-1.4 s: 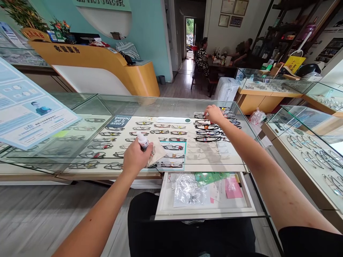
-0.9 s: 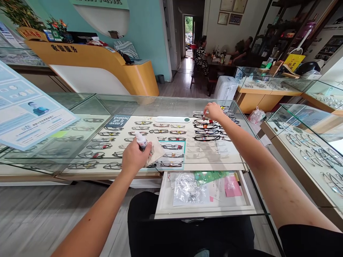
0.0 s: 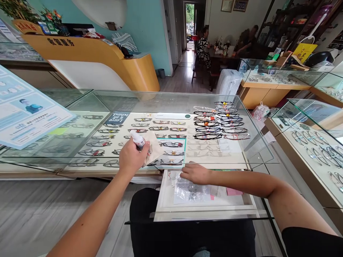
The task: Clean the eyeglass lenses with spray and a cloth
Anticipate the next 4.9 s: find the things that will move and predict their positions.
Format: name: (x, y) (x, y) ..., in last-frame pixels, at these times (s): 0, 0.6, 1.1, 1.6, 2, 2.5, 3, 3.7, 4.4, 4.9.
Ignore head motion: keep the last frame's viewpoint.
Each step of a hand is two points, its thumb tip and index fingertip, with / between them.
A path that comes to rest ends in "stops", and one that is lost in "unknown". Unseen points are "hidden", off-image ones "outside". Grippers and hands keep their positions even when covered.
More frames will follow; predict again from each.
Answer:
small white spray bottle: (138, 140) (135, 142) (133, 143) (137, 140) (138, 139) (139, 139) (139, 140) (139, 138) (140, 139) (130, 137)
dark red eyeglasses with yellow tag: hidden hidden hidden hidden (186, 197) (200, 98) (203, 104) stops
left hand: (148, 142)/(143, 142) (146, 143)/(142, 145) (145, 143)/(141, 146) (147, 142)/(142, 144) (148, 141)/(142, 144) (147, 141)/(142, 143) (147, 142)/(142, 143) (147, 141)/(142, 144) (148, 141)/(144, 141) (139, 141)/(134, 141)

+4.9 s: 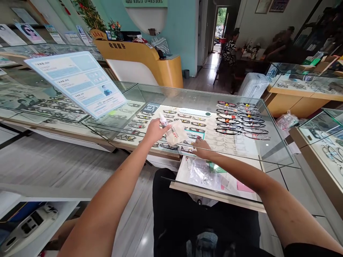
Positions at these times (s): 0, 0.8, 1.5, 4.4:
small white spray bottle: (163, 121) (147, 116) (147, 115) (144, 116)
thin dark eyeglasses: hidden (185, 148) (189, 173) hidden
left hand: (170, 125)/(165, 125) (154, 120)/(149, 121) stops
right hand: (193, 151)/(194, 149) (191, 148)/(192, 149) (197, 173)/(198, 176) (194, 138)/(194, 140)

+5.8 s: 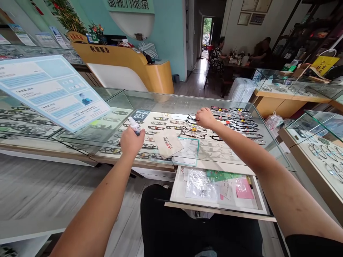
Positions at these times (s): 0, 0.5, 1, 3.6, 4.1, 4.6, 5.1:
dark eyeglasses with yellow tag: hidden hidden hidden (191, 144) (205, 180) (198, 111) (195, 112)
right hand: (198, 121)/(197, 122) (196, 122)/(196, 120) (190, 121)/(190, 119) (195, 150)/(192, 147) (214, 176)/(204, 179) (201, 111)/(200, 113) (197, 113)/(197, 114)

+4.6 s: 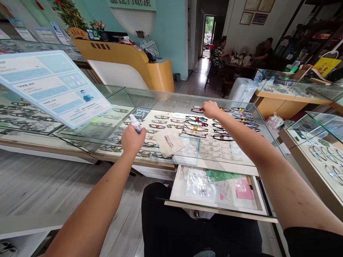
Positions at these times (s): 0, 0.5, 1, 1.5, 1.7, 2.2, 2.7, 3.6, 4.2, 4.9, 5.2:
beige cleaning cloth: (169, 142) (169, 142) (169, 142) (169, 142) (169, 142) (169, 142) (169, 142) (169, 142) (169, 143) (164, 159) (187, 180)
left hand: (144, 129)/(138, 129) (143, 128)/(139, 129) (144, 128)/(139, 129) (145, 128)/(136, 130) (145, 128)/(129, 125) (147, 129)/(126, 123) (146, 130)/(127, 124) (142, 143)/(132, 141) (167, 152)/(161, 161) (147, 168)/(152, 160) (167, 182)/(163, 183)
right hand: (203, 110)/(201, 112) (198, 113)/(198, 113) (202, 102)/(201, 100) (254, 174)/(248, 167) (274, 190)/(272, 179) (262, 171)/(264, 160) (257, 156)/(258, 151) (262, 156)/(257, 153) (262, 156)/(258, 153) (263, 154)/(259, 153) (257, 151)/(252, 152)

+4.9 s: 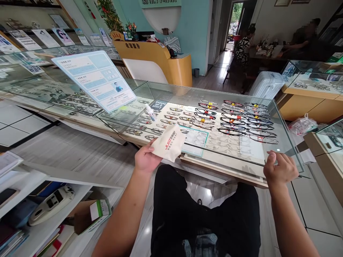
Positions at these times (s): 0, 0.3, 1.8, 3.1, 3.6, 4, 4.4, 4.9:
small white spray bottle: (151, 112) (151, 112) (151, 112) hidden (239, 86) (236, 94) (233, 97) (236, 99)
beige cleaning cloth: (169, 143) (185, 163) (180, 128) (176, 125) stops
clear pink eyeglasses: (263, 139) (263, 139) (259, 138) (301, 129) (255, 94) (245, 99) (244, 99) (244, 103)
left hand: (154, 147)/(159, 142) (167, 160)/(165, 161) (174, 115)/(173, 115) unknown
right hand: (272, 154)/(268, 153) (263, 148)/(259, 150) (262, 143)/(259, 139) (296, 134)/(292, 136) (263, 95)/(252, 99) (254, 102)/(243, 104) (253, 102)/(241, 106) (246, 104)/(245, 108)

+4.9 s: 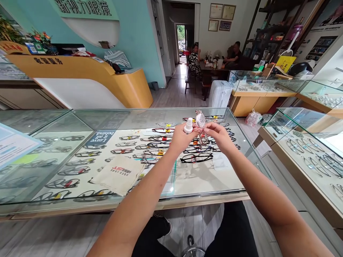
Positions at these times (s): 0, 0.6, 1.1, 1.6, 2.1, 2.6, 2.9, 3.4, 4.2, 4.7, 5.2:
small white spray bottle: (189, 126) (184, 125) (183, 128) (200, 139) (197, 134) (186, 131) (188, 129) (194, 130) (151, 111) (114, 130) (117, 132)
clear pink eyeglasses: (201, 126) (206, 129) (213, 115) (214, 118) (228, 112) (222, 116) (211, 122) (208, 124) (216, 118) (214, 121) (214, 121)
left hand: (206, 131)/(196, 131) (191, 123)/(190, 124) (188, 120)/(188, 118) (206, 137)/(207, 136) (212, 135)/(207, 130) (171, 109)/(188, 133) (187, 119)/(191, 133) (196, 125)/(193, 135) (163, 120)/(158, 114) (125, 135)/(120, 132) (124, 162)/(112, 158)
right hand: (203, 129)/(204, 130) (208, 132)/(210, 133) (217, 121)/(217, 122) (219, 119)/(217, 121) (233, 114)/(230, 115) (225, 118)/(225, 121) (210, 127)/(212, 131) (206, 132)/(207, 135) (219, 119)/(219, 124) (217, 121)/(217, 124) (216, 123)/(217, 125)

